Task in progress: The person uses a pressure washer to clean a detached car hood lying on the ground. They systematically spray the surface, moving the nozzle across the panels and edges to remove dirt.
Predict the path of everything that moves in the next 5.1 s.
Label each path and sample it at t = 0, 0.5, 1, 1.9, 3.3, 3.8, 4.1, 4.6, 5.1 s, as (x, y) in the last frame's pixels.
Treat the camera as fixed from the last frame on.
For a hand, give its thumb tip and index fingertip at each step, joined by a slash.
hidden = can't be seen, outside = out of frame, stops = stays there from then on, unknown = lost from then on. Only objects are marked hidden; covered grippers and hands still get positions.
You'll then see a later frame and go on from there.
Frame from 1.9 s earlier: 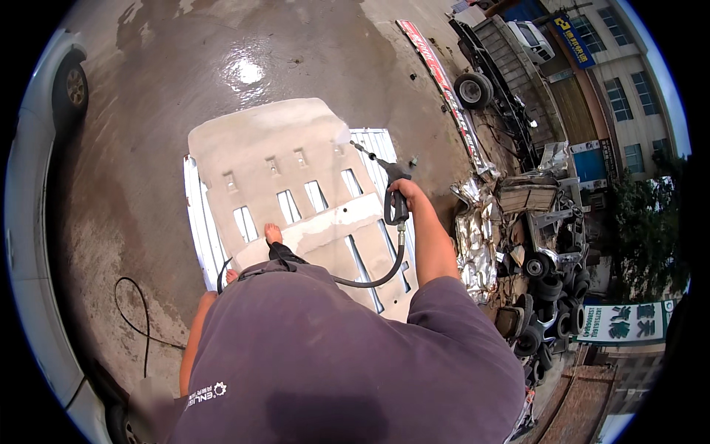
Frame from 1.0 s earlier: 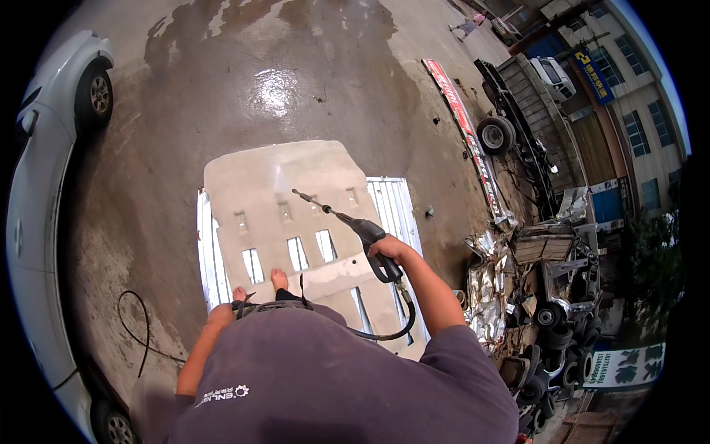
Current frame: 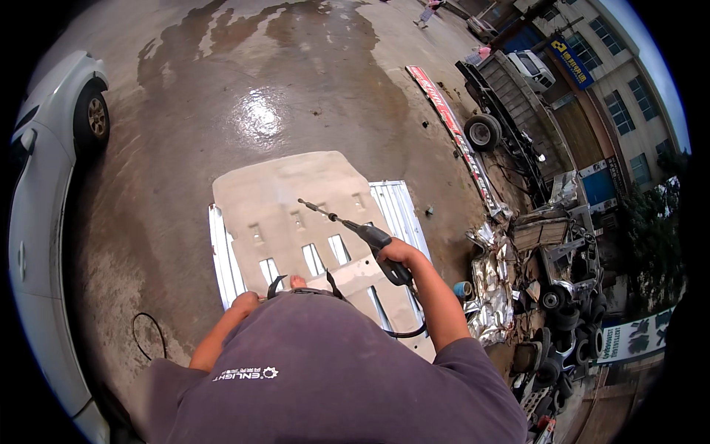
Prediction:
black pressure washer spray gun: (372, 235) (397, 224) (366, 216) (347, 187) (388, 160) (374, 162) (354, 160) (319, 152) (298, 158)
black pressure washer hose: (399, 335) (397, 334) (390, 328) (377, 284) (364, 258) (369, 256) (366, 250) (359, 235) (348, 236)
left hand: (267, 305)/(257, 304) (256, 303)/(250, 301) (247, 307)/(244, 312) (250, 286)/(247, 290) (241, 240)/(236, 244) (233, 239)/(227, 243) (229, 241)/(223, 245) (220, 254)/(216, 258) (233, 252)/(225, 259)
right hand: (378, 259)/(378, 253) (395, 243)/(397, 243) (371, 238)/(373, 237) (353, 205)/(354, 203) (381, 173)/(382, 175) (371, 175)/(371, 178) (353, 174)/(354, 176) (324, 166)/(326, 167) (311, 171)/(311, 172)

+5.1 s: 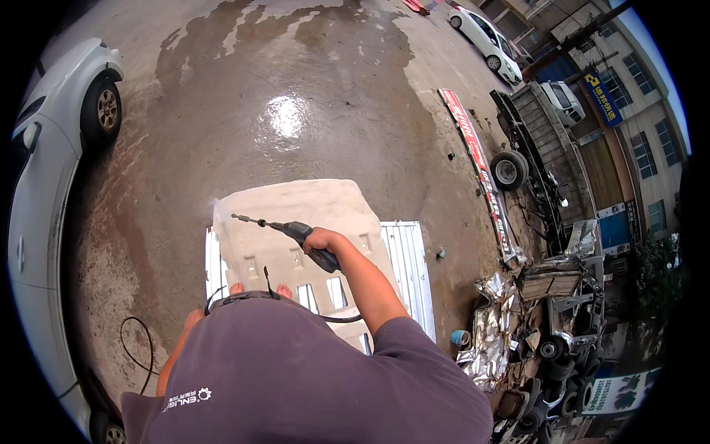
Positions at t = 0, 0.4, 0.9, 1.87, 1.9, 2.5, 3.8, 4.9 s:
black pressure washer spray gun: (296, 231) (359, 249) (411, 250) (333, 222) (329, 222) (304, 236) (354, 186) (373, 183)
black pressure washer hose: (339, 320) (368, 346) (381, 348) (328, 326) (326, 327) (307, 330) (350, 264) (329, 269)
left hand: (214, 316)/(207, 318) (228, 300)/(223, 301) (240, 303)/(236, 305) (272, 320)/(256, 320) (269, 320)/(254, 320) (241, 308)/(236, 310) (279, 245)/(271, 256) (255, 232)/(249, 238)
right hand: (307, 252)/(309, 248) (357, 268)/(358, 265) (402, 265)/(402, 267) (353, 246)/(355, 241) (349, 247)/(350, 242) (320, 262)/(322, 257) (365, 203)/(367, 205) (371, 198)/(376, 202)

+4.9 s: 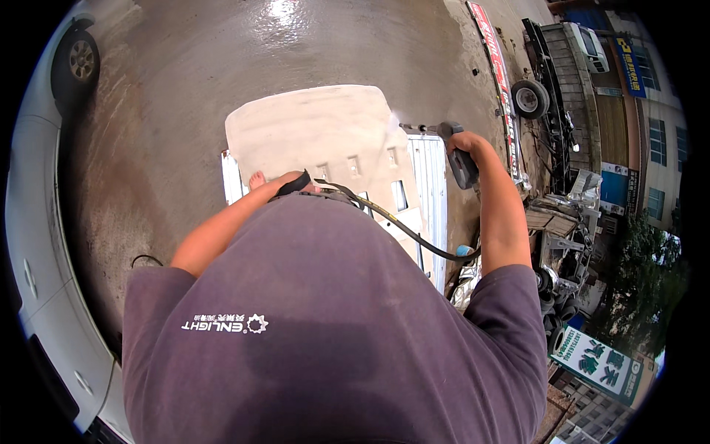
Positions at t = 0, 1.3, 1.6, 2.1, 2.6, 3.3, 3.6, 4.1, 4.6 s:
black pressure washer spray gun: (449, 132) (411, 125) (405, 110) (382, 90) (340, 111) (271, 82) (275, 80) (310, 122) (309, 138)
black pressure washer hose: (404, 228) (387, 237) (388, 227) (325, 183) (278, 195) (198, 199) (203, 181) (261, 169) (246, 203)
left hand: (314, 189)/(304, 194) (289, 188)/(281, 181) (373, 164)/(358, 145) (376, 126)/(364, 116) (325, 155)/(314, 146) (246, 126)/(244, 121) (255, 125)/(252, 124) (281, 160)/(280, 157) (278, 174)/(273, 171)
right hand: (447, 151)/(449, 153) (405, 145)/(408, 147) (394, 124)/(396, 128) (364, 90)/(365, 101) (320, 114)/(324, 122) (388, 205)/(388, 205) (377, 231)/(375, 232) (378, 187)/(381, 184) (324, 136)/(324, 128)

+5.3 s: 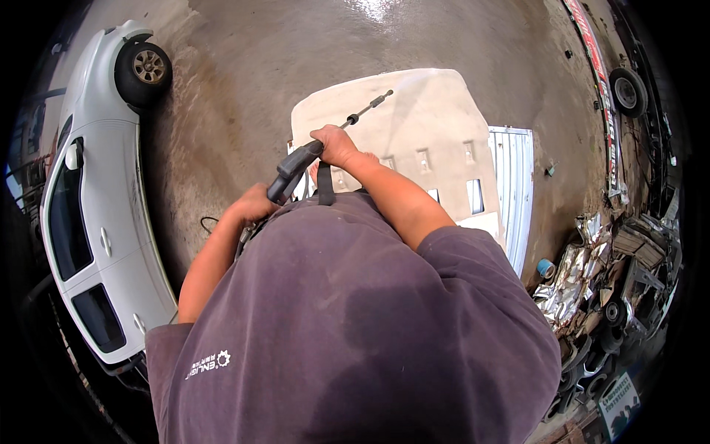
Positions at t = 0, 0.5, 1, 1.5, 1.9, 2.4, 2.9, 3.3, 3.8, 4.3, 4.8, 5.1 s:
black pressure washer spray gun: (294, 164) (267, 212) (248, 229) (236, 199) (248, 174) (264, 147) (298, 131) (316, 141) (336, 144) (347, 136) (341, 124) (338, 126)
black pressure washer hose: (244, 239) (211, 224) (228, 302) (227, 250) (212, 235) (201, 225) (230, 196) (226, 192) (243, 182) (260, 176) (265, 172) (266, 173)
left hand: (283, 210)/(280, 201) (256, 250)/(248, 246) (233, 264)/(232, 258) (223, 242)/(220, 239) (230, 217)/(226, 212) (241, 192)/(239, 190) (267, 176)/(267, 173) (274, 175)/(275, 173) (290, 169)/(291, 168) (307, 172)/(302, 165) (304, 166)/(300, 159) (304, 166)/(300, 159)
right hand: (318, 148)/(319, 145) (297, 193)/(289, 190) (336, 174)/(334, 167) (419, 214)/(424, 212) (404, 210)/(407, 207) (393, 223)/(397, 224) (393, 231)/(395, 232) (392, 232)/(395, 233) (392, 233)/(397, 236) (390, 241)/(392, 246) (387, 248)/(388, 250) (392, 244)/(394, 246)

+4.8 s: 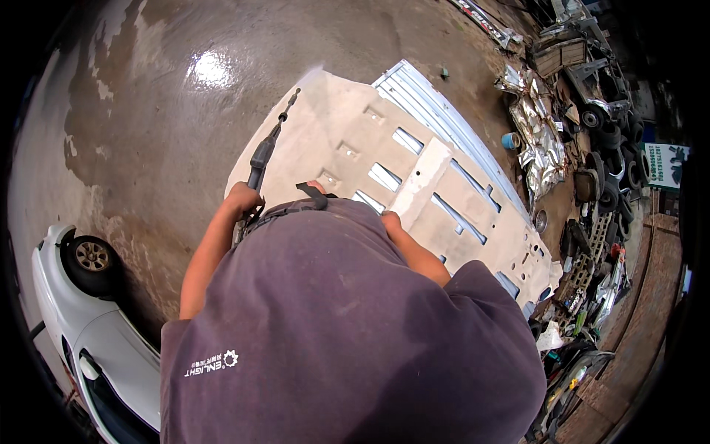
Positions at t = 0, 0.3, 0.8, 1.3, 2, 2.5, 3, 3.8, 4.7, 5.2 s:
black pressure washer spray gun: (263, 153) (262, 157) (266, 155) (261, 167) (248, 255) (282, 223) (252, 244) (331, 273) (432, 317) (450, 319)
black pressure washer hose: (237, 233) (238, 233) (245, 232) (247, 237) (229, 337) (292, 334) (325, 367) (342, 362) (416, 367) (446, 303)
left hand: (261, 204)/(255, 203) (262, 204)/(255, 203) (266, 202)/(261, 202) (260, 210)/(255, 210) (261, 290)/(262, 292) (292, 258)/(294, 261) (285, 274)/(284, 278) (345, 300)/(342, 293) (457, 362)/(447, 362) (485, 348)/(470, 351)
right hand: (376, 219)/(378, 220) (377, 214)/(380, 215) (379, 213)/(381, 213) (380, 212)/(382, 214) (348, 172)/(349, 164) (283, 202)/(274, 197) (286, 238)/(276, 225) (332, 229)/(321, 222) (396, 263)/(390, 262) (406, 227)/(407, 224)

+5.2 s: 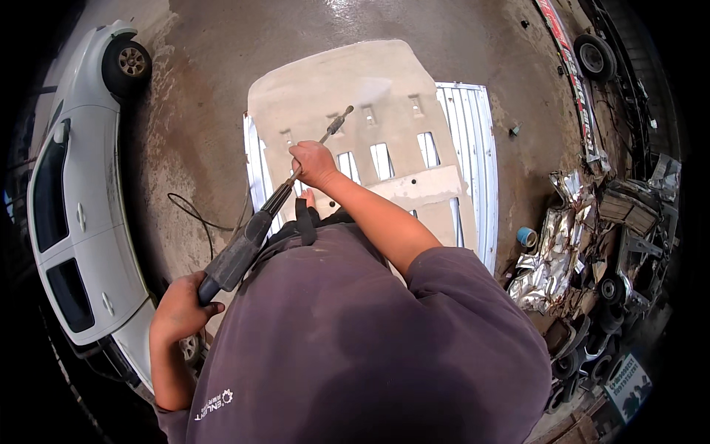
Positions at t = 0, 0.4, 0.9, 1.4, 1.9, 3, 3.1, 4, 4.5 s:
black pressure washer spray gun: (235, 259) (261, 232) (275, 247) (302, 265) (337, 306) (453, 299) (455, 298) (488, 275) (491, 269)
black pressure washer hose: (227, 228) (222, 239) (250, 240) (287, 253) (300, 312) (396, 366) (399, 367) (462, 363) (457, 361)
left hand: (220, 310)/(206, 294) (229, 279)/(229, 258) (240, 290)/(236, 273) (277, 327)/(280, 302) (317, 364)/(316, 342) (445, 358)/(439, 352) (450, 354)/(444, 349) (497, 337)/(494, 330) (494, 331)/(489, 323)
right hand: (297, 162)/(300, 161) (331, 169)/(330, 166) (343, 196)/(345, 197) (359, 179)/(361, 176) (365, 214)/(366, 210) (432, 222)/(429, 220) (436, 224)/(434, 222) (452, 193)/(447, 192) (463, 193)/(464, 194)

